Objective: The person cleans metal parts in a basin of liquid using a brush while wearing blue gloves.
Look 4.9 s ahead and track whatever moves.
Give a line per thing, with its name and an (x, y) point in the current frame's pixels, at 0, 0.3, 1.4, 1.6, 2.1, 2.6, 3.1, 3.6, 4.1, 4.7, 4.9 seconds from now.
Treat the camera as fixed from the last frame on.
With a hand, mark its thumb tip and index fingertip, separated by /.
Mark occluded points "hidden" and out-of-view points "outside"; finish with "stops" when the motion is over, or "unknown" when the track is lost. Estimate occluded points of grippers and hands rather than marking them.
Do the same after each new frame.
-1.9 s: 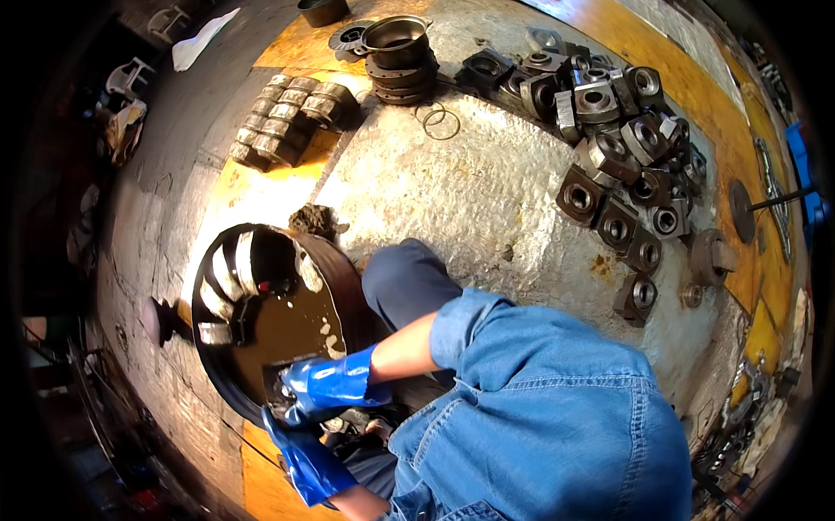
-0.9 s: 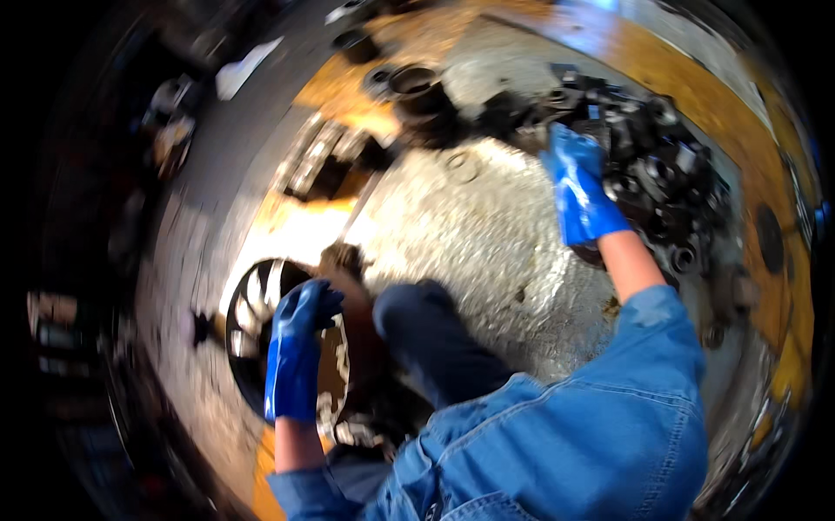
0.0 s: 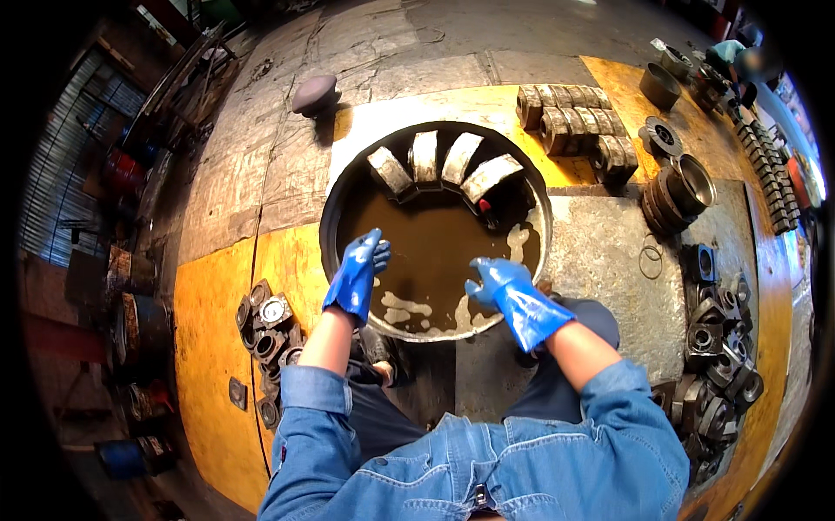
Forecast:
metal bearing housing with curved silver side: (391, 173) (396, 176) (406, 243) (406, 269) (408, 259) stops
left hand: (382, 230)/(387, 234) (383, 169)/(386, 177) (387, 220)/(405, 226) (391, 239)/(405, 247) (417, 264)/(425, 259) (366, 239)/(380, 240) (365, 237)/(380, 243) (370, 236)/(386, 240) (368, 236)/(383, 237) (370, 234)/(388, 237) (364, 239)/(375, 249)
right hand: (470, 281)/(479, 264) (475, 297)/(485, 278) (476, 278)/(484, 272) (465, 277)/(472, 253) (416, 267)/(400, 266) (436, 377)/(426, 341) outside outside outside outside (430, 440)/(384, 396)

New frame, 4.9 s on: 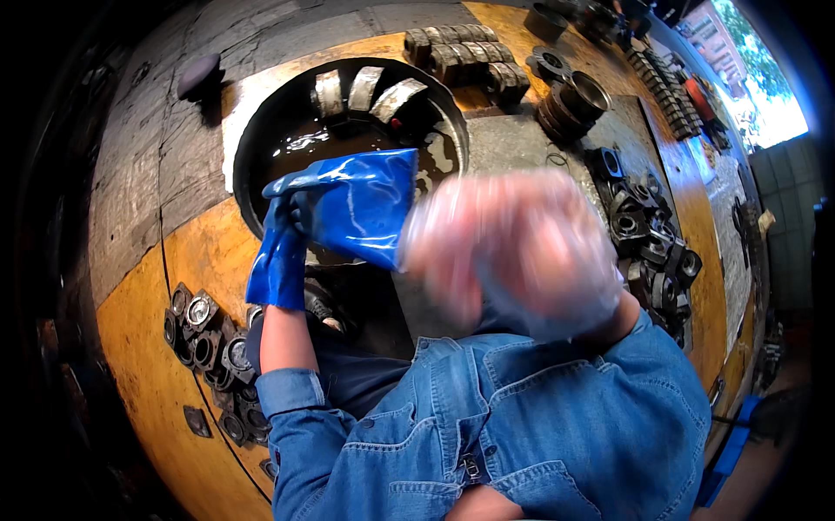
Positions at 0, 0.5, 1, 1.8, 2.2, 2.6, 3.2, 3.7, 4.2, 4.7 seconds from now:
metal bearing housing with curved silver side: (349, 177) (349, 177) (349, 177) (349, 177) (349, 177) (349, 177) (349, 177) (349, 177) (357, 176) (374, 178)
thin bent metal rod: hidden hidden hidden hidden hidden hidden (399, 178) (375, 188) (389, 155) (382, 192)
left hand: (291, 180)/(304, 187) (295, 173)/(313, 176) (305, 176)/(318, 178) (359, 180)/(371, 170) (335, 169)/(337, 166) (342, 179)/(345, 180) (351, 174)/(368, 182) (337, 180)/(357, 184) (359, 201)/(318, 190) (372, 207)/(343, 201)
right hand: (545, 195)/(455, 185) (450, 200)/(434, 198) (424, 219)/(411, 202) (358, 190)/(345, 187) (406, 208)/(408, 200) (453, 231)/(454, 229) (437, 181)/(428, 192) (405, 202)/(393, 166) (409, 165)/(407, 170) (408, 213)/(403, 199)

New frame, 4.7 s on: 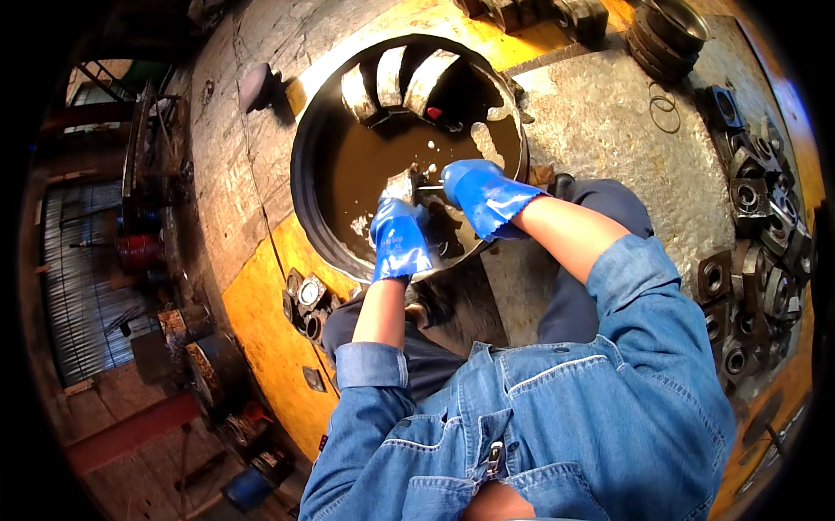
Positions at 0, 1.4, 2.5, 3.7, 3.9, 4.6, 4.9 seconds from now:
metal bearing housing with curved silver side: (403, 190) (383, 203) (386, 205) (388, 208) (386, 210) (380, 216) (367, 227)
thin bent metal rod: (432, 188) (430, 204) (432, 204) (430, 215) (427, 219) hidden hidden
left hand: (420, 209)/(392, 206) (393, 214)/(376, 217) (392, 213)/(383, 213) (375, 204)/(386, 210) (373, 202)/(386, 209) (366, 201)/(382, 212) (349, 211)/(372, 213)
right hand: (462, 206)/(458, 188) (468, 225)/(463, 211) (463, 220)/(463, 214) (465, 226)/(467, 221) (469, 227)/(467, 223) (505, 200)/(522, 200) (498, 213)/(502, 200)

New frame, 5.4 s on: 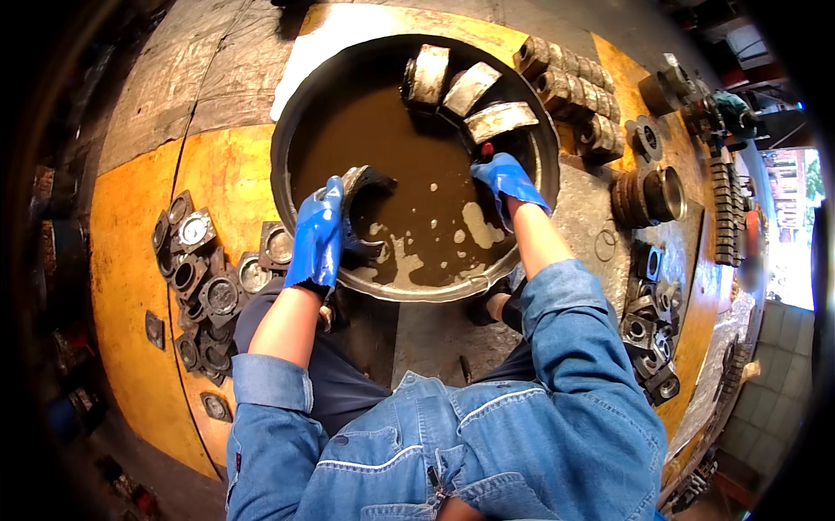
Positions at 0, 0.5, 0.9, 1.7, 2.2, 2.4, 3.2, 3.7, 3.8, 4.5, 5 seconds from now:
red-handled brush: (487, 154) (431, 183) (397, 175) (438, 182) (409, 194) (401, 189) (416, 173) (380, 245) (385, 253) (402, 179) (405, 228)
left hand: (337, 178)/(349, 196) (326, 178)/(335, 192) (324, 182)/(327, 187) (328, 178)/(340, 195) (335, 180)/(339, 186) (327, 173)/(347, 196) (332, 177)/(338, 201) (330, 181)/(337, 187) (325, 199)/(330, 177) (328, 196)/(326, 179) (330, 179)/(332, 191)
right hand: (470, 169)/(486, 168) (449, 161)/(432, 171) (395, 168)/(390, 176) (436, 169)/(434, 184) (388, 190)/(383, 186) (384, 187)/(380, 181) (433, 164)/(417, 158) (376, 235)/(371, 238) (382, 247)/(378, 256) (426, 168)/(414, 162) (403, 227)/(404, 237)

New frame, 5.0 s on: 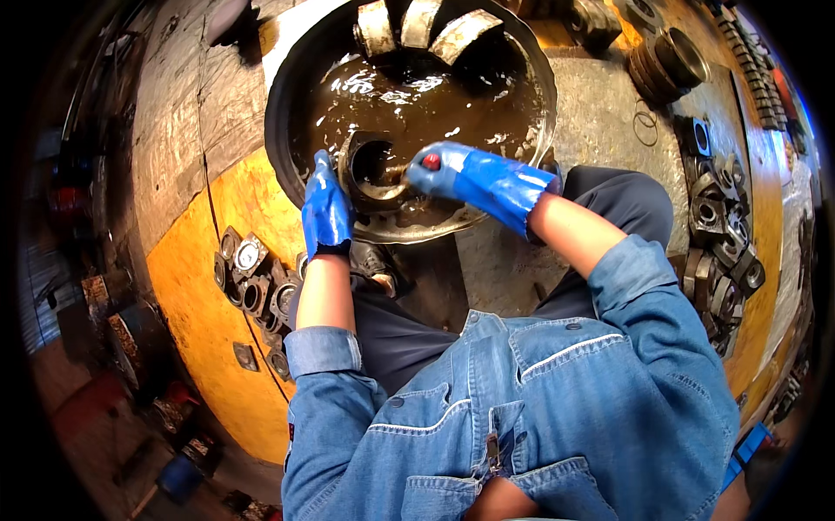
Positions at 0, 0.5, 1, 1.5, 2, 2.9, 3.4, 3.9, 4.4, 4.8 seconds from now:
metal bearing housing with curved silver side: (373, 169) (362, 175) (360, 184) (360, 171) (363, 172) (365, 174) (372, 164) (368, 169) (375, 169) (375, 168)
red-handled brush: (412, 171) (391, 162) (367, 141) (363, 177) (368, 173) (388, 151) (389, 156) (390, 161) (390, 166) (383, 166)
left hand: (326, 156)/(339, 166) (319, 163)/(336, 161) (335, 176)/(325, 163) (330, 190)/(324, 153) (339, 185)/(334, 149) (342, 178)/(330, 156) (348, 151)/(359, 152) (353, 148)/(362, 151) (351, 161)/(357, 152) (358, 176)/(358, 146)
right hand: (415, 171)/(423, 181) (419, 144)/(407, 143) (370, 158)/(364, 162) (394, 203)/(398, 192) (379, 179)/(382, 177) (380, 165)/(369, 156) (407, 180)/(411, 165) (391, 186)/(394, 182) (390, 170)/(392, 147) (382, 156)/(385, 149)

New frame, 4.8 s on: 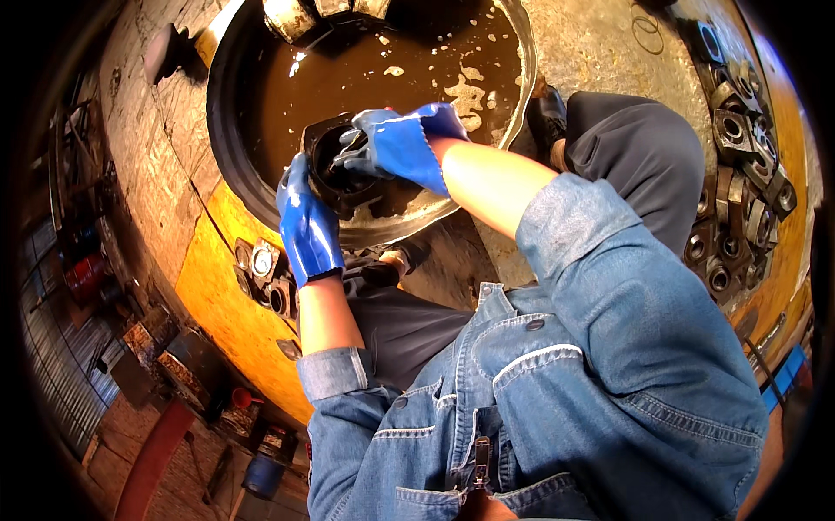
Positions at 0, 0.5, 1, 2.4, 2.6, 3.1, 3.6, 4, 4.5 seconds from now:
red-handled brush: (350, 152) (347, 178) hidden (326, 160) (333, 153) (353, 136) (373, 118) (361, 115) (397, 182)
left hand: (320, 179)/(310, 148) (302, 160)/(315, 152) (308, 154)/(319, 145) (306, 160)/(315, 154) (331, 188)/(310, 148) (308, 151)/(325, 145) (311, 153)/(333, 148) (316, 149)/(337, 149) (322, 144)/(336, 148)
right hand: (343, 144)/(348, 131) (372, 172)/(370, 163) (358, 177)/(360, 171) (355, 167)/(361, 163) (381, 174)/(382, 163) (368, 174)/(368, 166) (353, 121)/(346, 131) (362, 152)/(354, 141) (371, 170)/(370, 161)

